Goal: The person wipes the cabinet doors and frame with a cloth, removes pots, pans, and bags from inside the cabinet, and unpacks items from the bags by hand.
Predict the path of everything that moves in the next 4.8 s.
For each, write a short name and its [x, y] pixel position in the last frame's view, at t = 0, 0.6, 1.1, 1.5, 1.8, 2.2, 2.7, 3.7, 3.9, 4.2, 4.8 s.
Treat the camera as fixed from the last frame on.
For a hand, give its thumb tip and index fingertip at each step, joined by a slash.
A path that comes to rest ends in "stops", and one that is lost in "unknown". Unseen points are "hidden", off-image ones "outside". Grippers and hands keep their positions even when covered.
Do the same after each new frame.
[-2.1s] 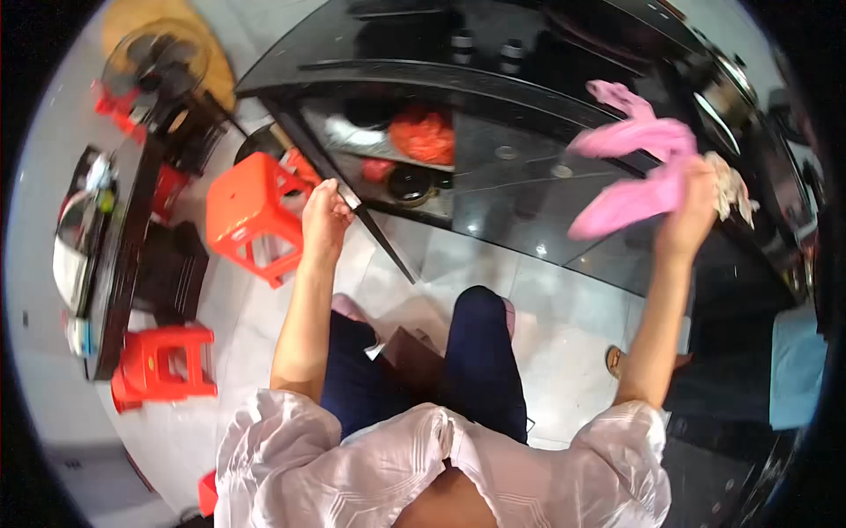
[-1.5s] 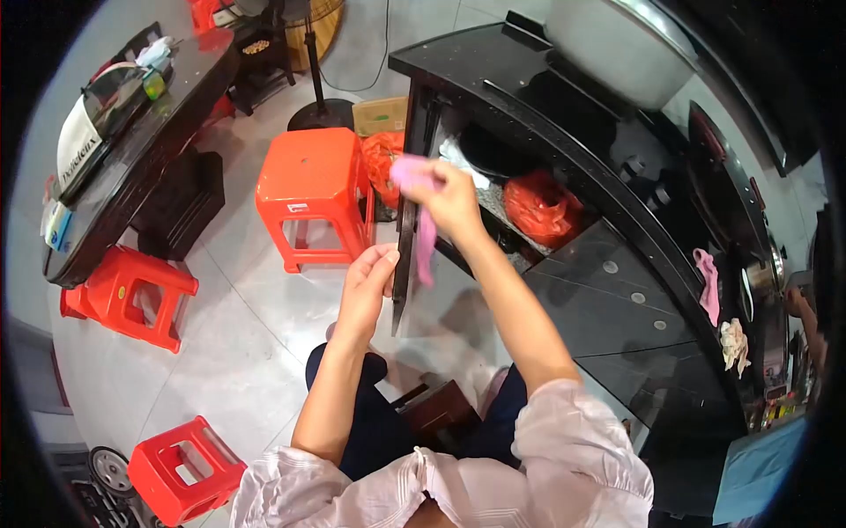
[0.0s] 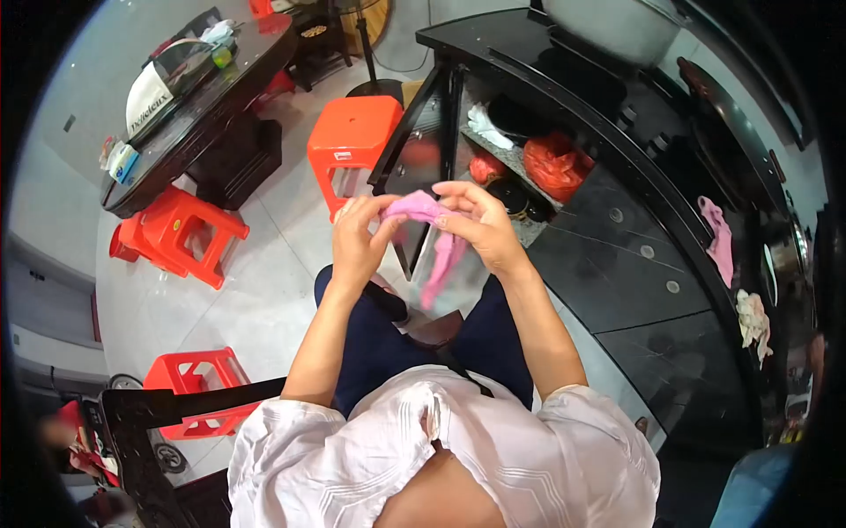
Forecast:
pink cleaning cloth: [430, 218] [502, 274] [529, 242] [554, 256] [501, 161] [386, 129] [426, 57] [448, 63] [454, 86] [479, 107] [525, 117]
black-framed cabinet door: [415, 165] [415, 165] [415, 165] [415, 165] [415, 165] [426, 164] [421, 159] [425, 165] [418, 172] [414, 170] [396, 177]
left hand: [400, 221]/[396, 204] [450, 262]/[444, 257] [463, 250]/[471, 240] [459, 285]/[463, 282] [414, 271]/[431, 245] [400, 210]/[394, 182] [366, 195]/[361, 169] [347, 183]/[345, 178] [344, 182]/[346, 182] [340, 180]/[343, 180] [337, 194]/[333, 195]
right hand: [441, 221]/[435, 192] [535, 253]/[534, 242] [588, 213]/[585, 192] [650, 220]/[646, 208] [554, 123]/[553, 103] [385, 152]/[380, 149] [423, 57]/[422, 58] [444, 72]/[447, 61] [462, 85]/[457, 69] [483, 108]/[488, 89] [533, 130]/[526, 114]

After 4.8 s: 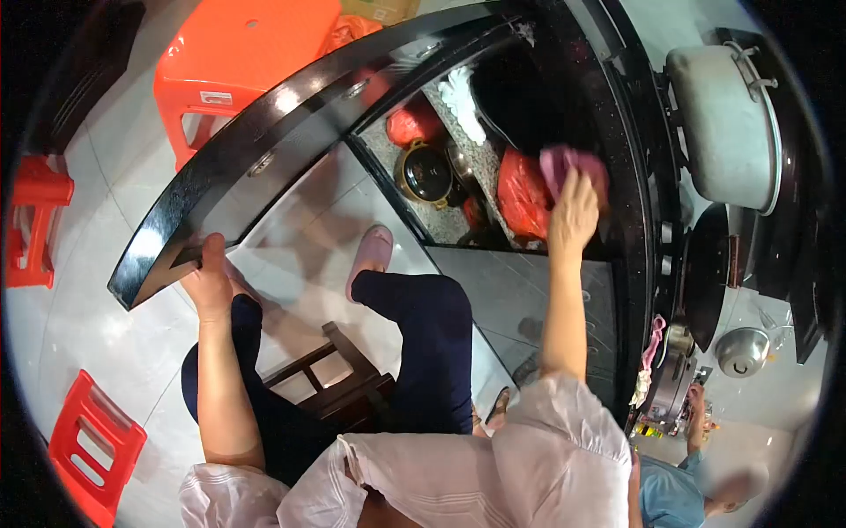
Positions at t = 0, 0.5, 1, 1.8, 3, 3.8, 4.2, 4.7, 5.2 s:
pink cleaning cloth: [568, 168] [583, 215] [518, 79] [452, 51] [313, 87] [538, 5] [665, 147] [620, 49] [610, 28]
black-framed cabinet door: [297, 139] [290, 142] [292, 132] [296, 138] [303, 135] [316, 119] [306, 115] stops
left hand: [209, 232]/[197, 219] [203, 242]/[196, 226] [187, 236]/[191, 221] [208, 218]/[208, 242] [217, 232]/[204, 235] [210, 215]/[204, 209] [208, 213]/[201, 206] stops
right hand: [569, 191]/[574, 167] [569, 211]/[599, 202] [527, 77]/[543, 50] [509, 22]/outside [314, 117]/[294, 78] [514, 20]/outside [656, 148]/[655, 142] [592, 46]/[584, 47] [622, 38]/[620, 42]

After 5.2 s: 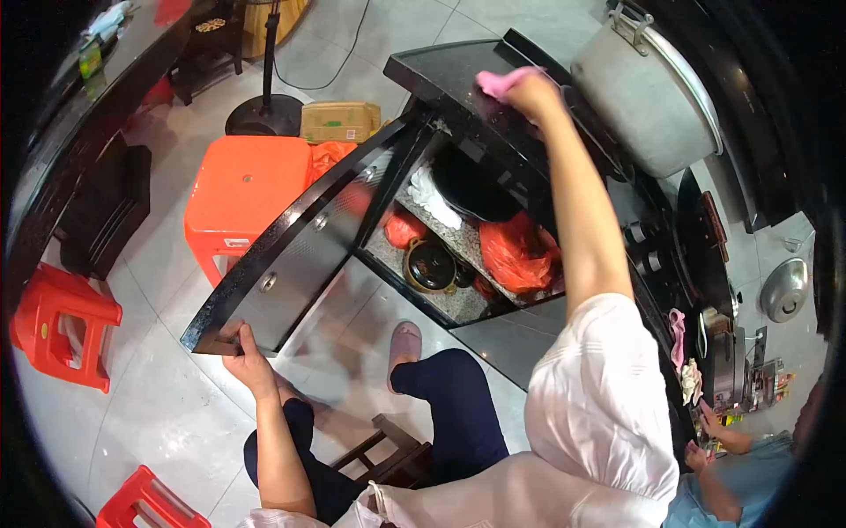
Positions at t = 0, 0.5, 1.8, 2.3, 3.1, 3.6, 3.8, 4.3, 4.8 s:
pink cleaning cloth: [502, 82] [442, 26] [621, 265] [661, 347] [579, 411] [641, 420] [644, 407] [645, 423] [648, 424]
black-framed cabinet door: [307, 244] [305, 243] [323, 241] [321, 260] stops
black-framed cabinet door: [516, 343] [516, 343] [516, 343] [516, 343] [516, 343] [614, 384] [608, 416] [625, 456] [628, 468]
left hand: [244, 326]/[243, 326] [242, 324]/[240, 322] [263, 338]/[254, 333] [268, 403]/[261, 398] [578, 340]/[564, 313] [584, 338]/[568, 329] [581, 406]/[568, 393] [578, 487]/[576, 476] [582, 516]/[583, 503]
right hand: [514, 86]/[517, 88] [451, 7]/[456, 10] [631, 286]/[635, 269] [654, 349]/[658, 337] [601, 400]/[588, 395] [627, 429]/[625, 433] [619, 431]/[623, 427] [650, 426]/[655, 417] [650, 432]/[649, 428]

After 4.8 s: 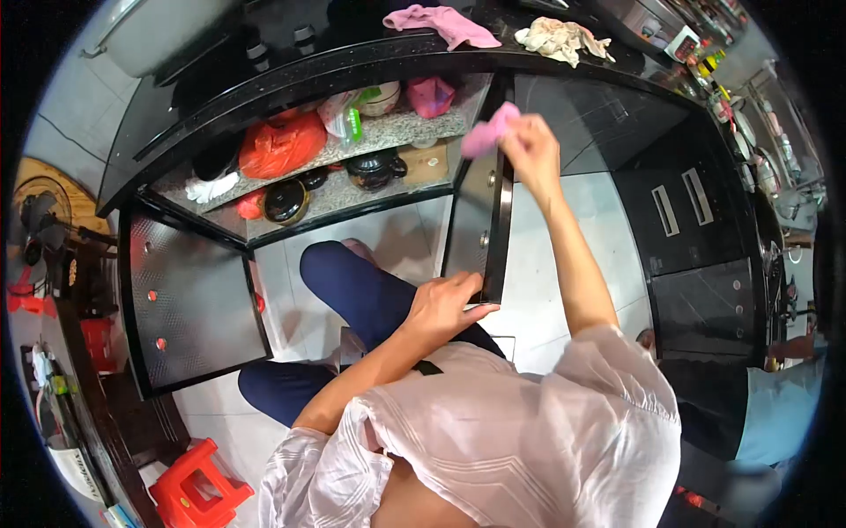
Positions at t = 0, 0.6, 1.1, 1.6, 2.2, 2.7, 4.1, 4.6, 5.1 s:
pink cleaning cloth: [490, 131] [501, 137] [507, 148] [561, 303] [515, 193] [491, 159] [504, 187] [503, 184] [512, 241]
black-framed cabinet door: [478, 211] [504, 217] [503, 222] [503, 202] [510, 210] [527, 236] [530, 240] [526, 237] [526, 233]
left hand: [494, 307]/[471, 292] [526, 314]/[510, 293] [522, 316]/[507, 291] [522, 332]/[516, 308] [528, 229]/[516, 195] [494, 159]/[490, 155] [501, 204]/[506, 187] [504, 208]/[508, 190] [504, 265]/[511, 249]
right hand: [503, 137]/[504, 132] [516, 112]/[522, 119] [525, 161]/[531, 157] [595, 303]/[597, 291] [534, 218]/[539, 191] [549, 211]/[547, 203] [506, 208]/[506, 190] [505, 204]/[503, 189] [521, 244]/[517, 232]

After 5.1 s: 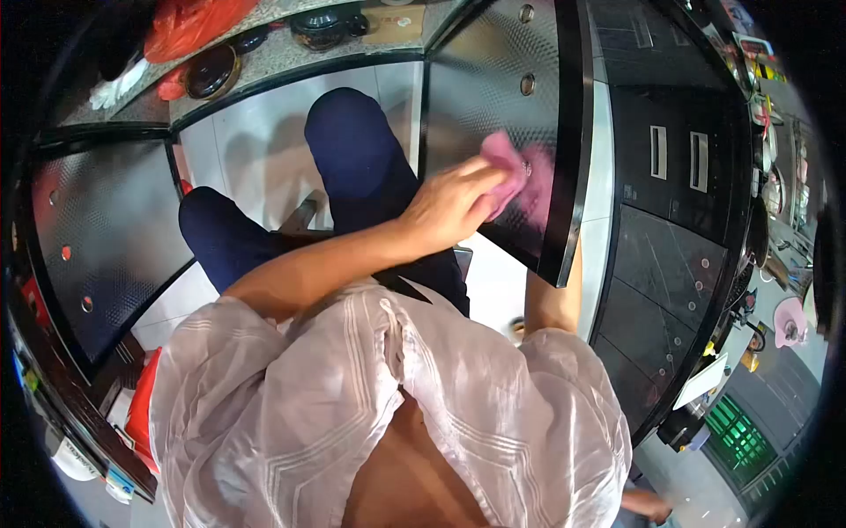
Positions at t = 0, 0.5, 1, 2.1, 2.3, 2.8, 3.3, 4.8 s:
pink cleaning cloth: [505, 169] [510, 171] [505, 81] outside [445, 89] [562, 255] outside outside
black-framed cabinet door: [505, 125] [508, 114] [508, 114] [518, 61] [518, 72] [535, 110] [540, 127] [517, 95]
left hand: [486, 198]/[500, 178] [498, 205]/[514, 183] [499, 99]/[507, 75] [484, 7]/[481, 7] [462, 97]/[462, 92] [584, 229]/[568, 241] outside outside
right hand: [508, 157]/[505, 140] [518, 162]/[516, 147] [529, 64]/[506, 54] [540, 177]/[564, 148] [540, 180]/[564, 152] [589, 189]/[595, 150] [591, 186]/[582, 147] [576, 186]/[577, 138]

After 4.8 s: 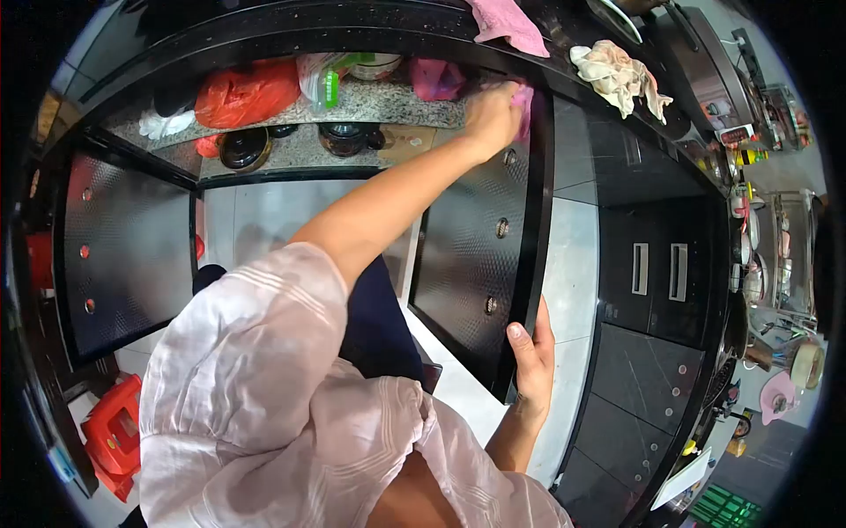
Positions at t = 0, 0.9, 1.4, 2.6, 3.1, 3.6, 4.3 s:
pink cleaning cloth: [521, 106] [528, 302] [394, 304] [494, 122] [452, 168] [431, 190] [452, 235]
black-framed cabinet door: [478, 244] [468, 258] [427, 301] [469, 235] [485, 228] [507, 233] [521, 239]
left hand: [517, 106]/[518, 85] [501, 333]/[520, 319] [371, 283]/[407, 276] [500, 126]/[493, 118] [462, 172]/[460, 164] [438, 182]/[441, 189] [456, 221]/[464, 230]
right hand: [512, 325]/[524, 281] [528, 323]/[536, 292] [470, 371]/[486, 354] [493, 291]/[529, 257] [492, 301]/[538, 276] [506, 325]/[523, 304] [544, 297]/[583, 285]

